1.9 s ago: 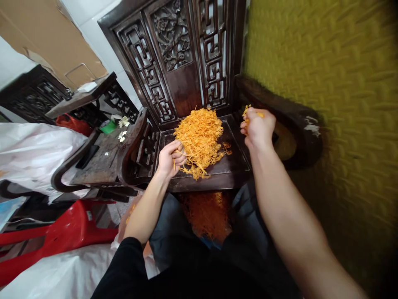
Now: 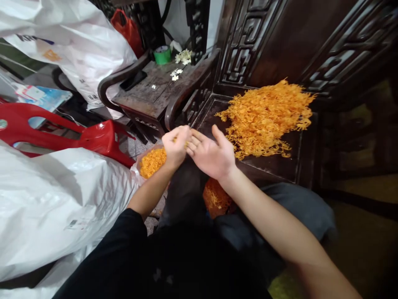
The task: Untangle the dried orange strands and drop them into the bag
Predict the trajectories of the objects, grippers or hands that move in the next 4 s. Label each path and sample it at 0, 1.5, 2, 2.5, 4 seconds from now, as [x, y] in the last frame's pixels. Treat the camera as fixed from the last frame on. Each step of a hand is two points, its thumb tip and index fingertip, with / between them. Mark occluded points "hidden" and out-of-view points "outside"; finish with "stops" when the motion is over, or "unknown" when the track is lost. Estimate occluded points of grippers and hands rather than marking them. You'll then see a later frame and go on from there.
left hand: [184, 123]/[185, 141] [142, 143]/[147, 141] unknown

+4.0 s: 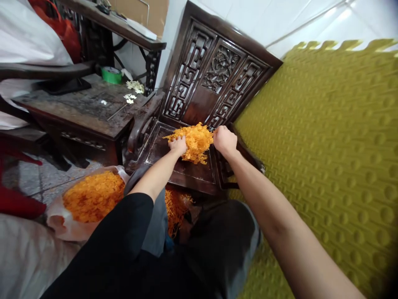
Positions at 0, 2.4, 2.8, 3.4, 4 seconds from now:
tangled pile of orange strands: [195, 141] [204, 144] [204, 140] [198, 146] [211, 131]
right hand: [216, 134]/[215, 133] [210, 158]/[207, 158] [209, 146]/[206, 148] [207, 136]/[205, 136] [232, 114]/[230, 113]

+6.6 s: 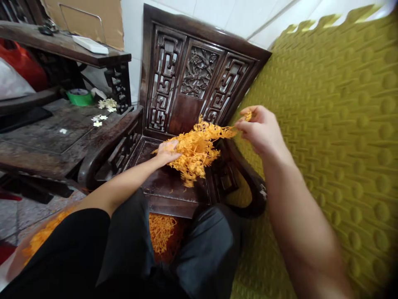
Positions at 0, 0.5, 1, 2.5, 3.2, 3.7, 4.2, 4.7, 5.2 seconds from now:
tangled pile of orange strands: [194, 152] [193, 155] [178, 167] [193, 164] stops
long branched orange strand: [230, 130] [252, 116] [292, 89] [203, 154] [204, 154] [192, 159] [202, 157] [213, 154] [204, 159]
left hand: [182, 154]/[180, 146] [181, 152]/[177, 144] [161, 167]/[160, 161] [204, 154]/[193, 154] [194, 150]/[188, 147] [191, 145]/[182, 149] [189, 142]/[187, 143] [197, 152]/[186, 159] [200, 167]/[194, 169]

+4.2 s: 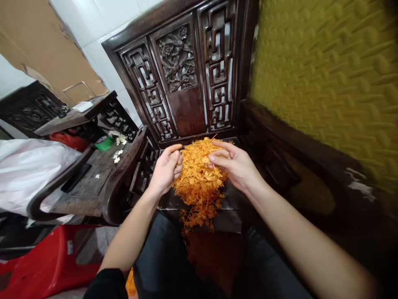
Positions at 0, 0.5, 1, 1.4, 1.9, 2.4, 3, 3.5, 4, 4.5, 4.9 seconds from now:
long branched orange strand: [210, 162] [227, 151] [214, 163] [217, 156] [208, 158] [202, 161] [201, 162] [203, 166] [208, 172] [248, 138] [242, 168]
left hand: [183, 152]/[185, 152] [196, 161]/[189, 172] [212, 176]/[205, 181] [200, 169]/[194, 169] [211, 171]/[209, 161] [205, 171]/[202, 161] [207, 170]/[200, 157] [205, 166]/[197, 167] [214, 175]/[200, 172] [177, 149]/[183, 150] [189, 161]/[185, 167]
right hand: [209, 157]/[213, 143] [224, 148]/[235, 141] [211, 156]/[227, 153] [221, 149]/[233, 146] [205, 161]/[208, 145] [196, 166]/[200, 156] [199, 165]/[201, 157] [202, 158]/[200, 162] [203, 157]/[204, 163] [254, 124]/[244, 138] [250, 159]/[242, 165]

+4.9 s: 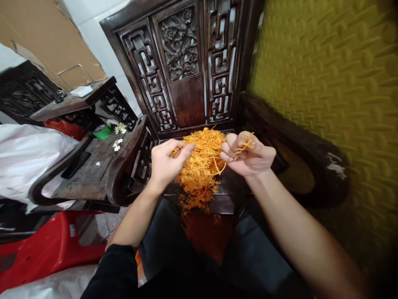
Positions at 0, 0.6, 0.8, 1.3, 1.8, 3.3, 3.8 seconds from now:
long branched orange strand: [239, 149] [199, 149] [200, 149] [187, 157] [221, 156] [215, 141] [206, 159]
left hand: [191, 145]/[187, 152] [194, 149]/[189, 156] [190, 147]/[190, 152] [165, 130]/[171, 142] [175, 137]/[178, 137] [188, 155]/[187, 154] [197, 159]/[185, 137]
right hand: [248, 139]/[239, 148] [198, 150]/[202, 132] [191, 149]/[191, 148] [186, 155]/[188, 160] [206, 144]/[201, 139] [223, 135]/[224, 131] [201, 151]/[203, 150]

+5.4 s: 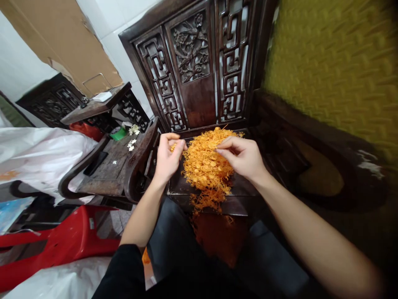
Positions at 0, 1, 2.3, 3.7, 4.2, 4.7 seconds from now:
tangled pile of orange strands: [209, 162] [209, 162] [198, 170] [200, 167] [202, 165] [208, 164]
long branched orange strand: [219, 152] [253, 132] [207, 146] [238, 148] [228, 158] [250, 155]
left hand: [184, 141]/[181, 137] [190, 145]/[191, 146] [215, 157]/[208, 137] [180, 137]/[187, 137] [194, 135]/[195, 143] [208, 145]/[212, 140]
right hand: [218, 150]/[220, 152] [256, 124]/[251, 125] [210, 154]/[213, 156] [238, 143]/[243, 150] [229, 150]/[237, 160] [239, 146]/[249, 154]

